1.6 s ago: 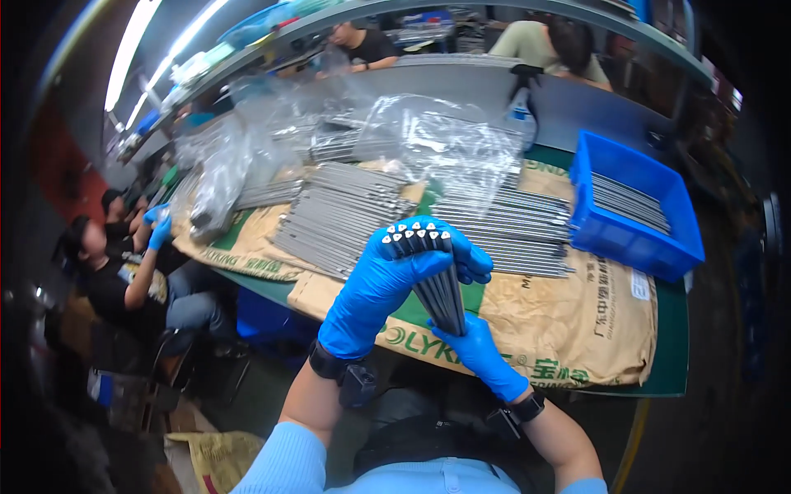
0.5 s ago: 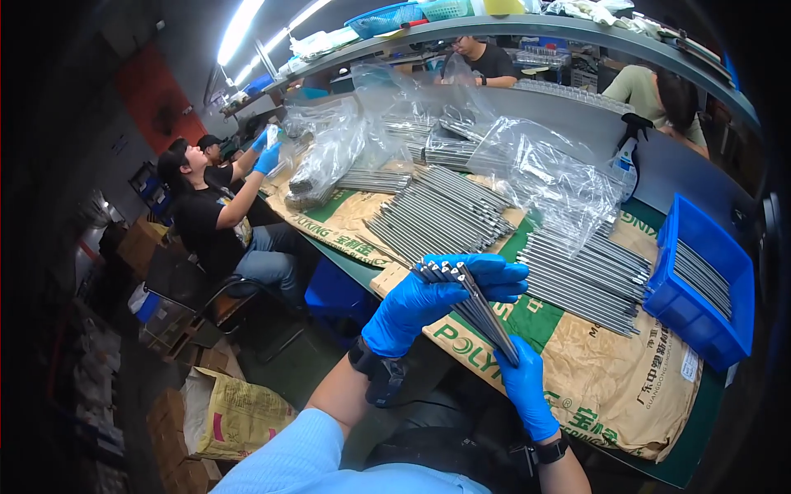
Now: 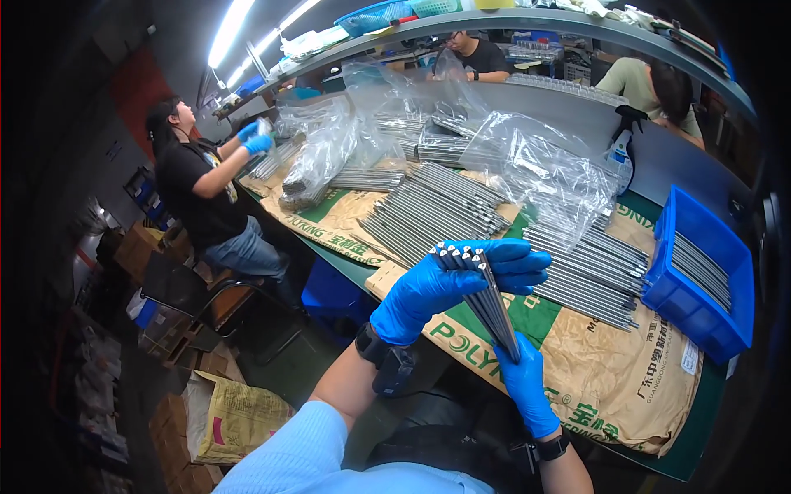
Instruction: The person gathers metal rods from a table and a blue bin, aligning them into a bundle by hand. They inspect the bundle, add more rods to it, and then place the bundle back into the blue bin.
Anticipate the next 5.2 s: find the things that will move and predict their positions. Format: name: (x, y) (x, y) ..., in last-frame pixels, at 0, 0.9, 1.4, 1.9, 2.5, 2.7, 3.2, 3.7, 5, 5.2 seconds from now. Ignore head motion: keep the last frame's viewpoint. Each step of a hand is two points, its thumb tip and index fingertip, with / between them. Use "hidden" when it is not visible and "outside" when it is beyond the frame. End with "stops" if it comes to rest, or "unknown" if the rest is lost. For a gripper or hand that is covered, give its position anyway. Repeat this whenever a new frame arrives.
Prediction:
bundle of metal rods: (486, 300) (485, 287) (730, 261) (701, 251) hidden hidden hidden hidden hidden hidden
bundle of metal rods: hidden hidden hidden hidden (579, 298) (584, 299) (566, 300) (563, 308) (538, 296) (526, 293)
left hand: (483, 281)/(522, 240) (505, 293)/(511, 286) (465, 296)/(473, 296) (480, 282)/(488, 286) (538, 301)/(547, 269) (547, 296)/(553, 267) (534, 317)/(542, 300) (553, 353)/(561, 342) (559, 298)/(562, 274) (550, 294)/(553, 269)
right hand: (497, 349)/(502, 336) (472, 322)/(482, 294) (721, 261)/(727, 253) (696, 259)/(698, 247) (672, 285)/(675, 277) (624, 326)/(630, 304) (609, 340)/(613, 312) (607, 342)/(611, 326) (573, 275)/(575, 232) (562, 268)/(563, 232)

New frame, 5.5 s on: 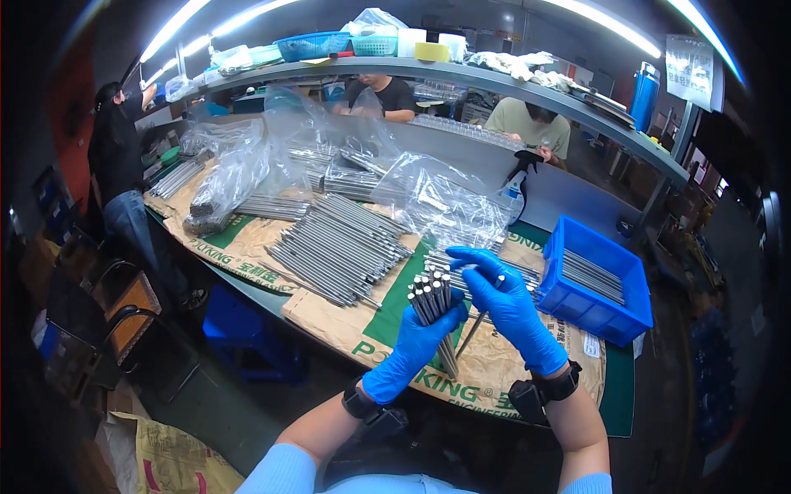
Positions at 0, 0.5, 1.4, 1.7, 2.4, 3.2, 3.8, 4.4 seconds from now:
bundle of metal rods: (436, 319) (440, 321) (466, 288) (475, 300) (483, 331) (450, 320) (497, 317) (453, 308)
small bunch of metal rods: (482, 315) (474, 305) (491, 291) (513, 289) (562, 257) hidden hidden hidden
left hand: (458, 311)/(459, 295) (463, 320)/(464, 304) (488, 297)/(469, 282) (499, 303)/(472, 277) (508, 334)/(509, 320) (470, 310)/(469, 304) (521, 321)/(511, 305) (474, 320)/(468, 316)
right hand: (463, 280)/(455, 257) (451, 288)/(445, 276) (468, 286)/(480, 276) (490, 277)/(498, 271) (649, 237)/(633, 258) (488, 367)/(493, 344) (450, 347)/(468, 325) (435, 366)/(451, 348)

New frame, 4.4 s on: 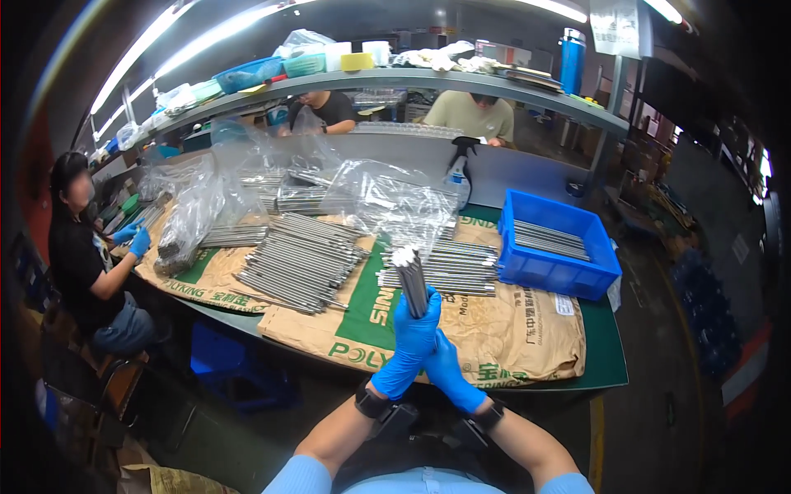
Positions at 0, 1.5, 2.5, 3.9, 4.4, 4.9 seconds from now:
bundle of metal rods: (415, 294) (412, 387) stops
left hand: (434, 300)/(428, 296) (421, 401)/(432, 402) (418, 405)/(424, 399) (421, 380)/(422, 355) (407, 338)/(398, 308) (387, 400)/(395, 402)
right hand: (411, 353)/(424, 333) (431, 420)/(412, 431) (430, 434)/(417, 436) (420, 436)/(389, 445) unknown

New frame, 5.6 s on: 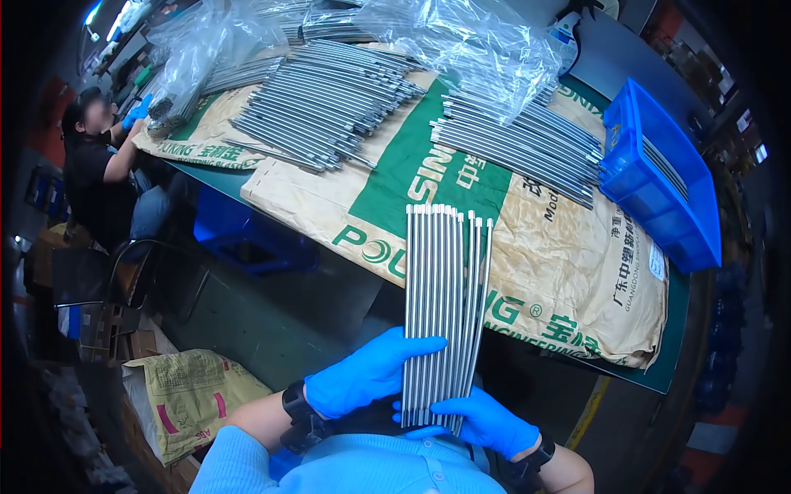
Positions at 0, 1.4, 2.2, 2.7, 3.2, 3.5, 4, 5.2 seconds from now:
right hand: (435, 408)/(410, 386) (436, 389)/(430, 367) (435, 390)/(428, 369) (434, 400)/(425, 376) (433, 396)/(426, 375) (432, 399)/(424, 379) (447, 408)/(435, 394) (437, 398)/(432, 393)

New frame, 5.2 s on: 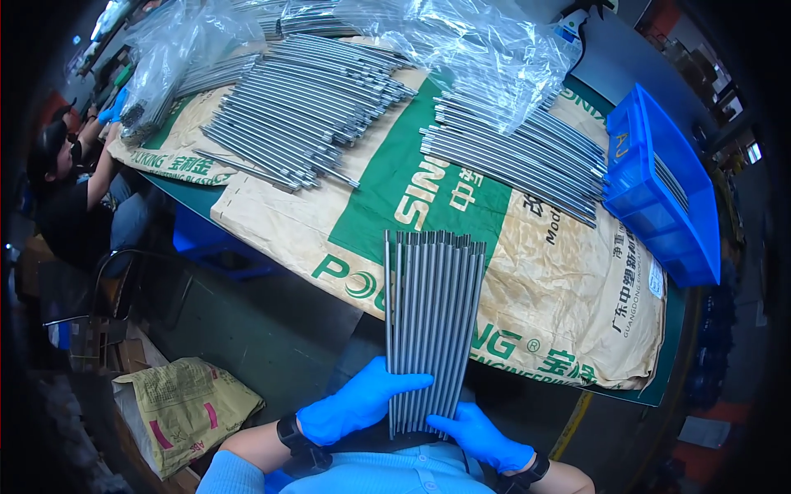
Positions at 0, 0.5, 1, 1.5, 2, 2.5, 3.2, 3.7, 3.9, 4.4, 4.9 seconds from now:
left hand: (428, 378)/(435, 361) (444, 367)/(454, 352) (437, 366)/(449, 354) (432, 407)/(438, 381) (421, 403)/(437, 382) (421, 398)/(440, 376) (426, 394)/(439, 377) (415, 391)/(435, 377) stops
right hand: (428, 421)/(422, 414) (448, 421)/(433, 406) (449, 423)/(412, 395) (443, 423)/(416, 393) (443, 426)/(417, 395) (436, 421)/(416, 396) (441, 417)/(430, 398) (458, 404)/(440, 392) (466, 401)/(438, 393) (452, 425)/(430, 414) (441, 428)/(435, 410)

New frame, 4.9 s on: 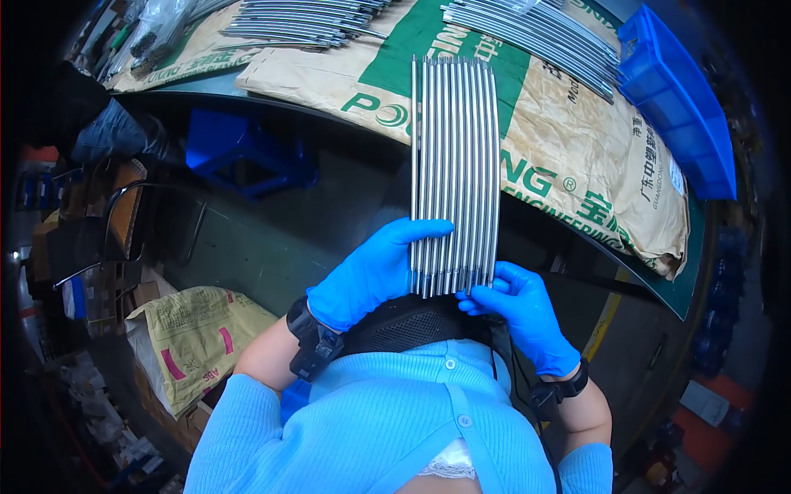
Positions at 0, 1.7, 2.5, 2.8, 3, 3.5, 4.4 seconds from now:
bundle of metal rods: (455, 173) (438, 174) outside (545, 30) (514, 9) (414, 53) (420, 37)
left hand: (450, 229)/(469, 219) (440, 236)/(460, 230) outside outside unknown
right hand: (477, 288)/(468, 271) (483, 294)/(476, 266) outside (492, 36)/(492, 40) (462, 96)/(466, 91) (451, 118)/(460, 108) (451, 118)/(458, 106)

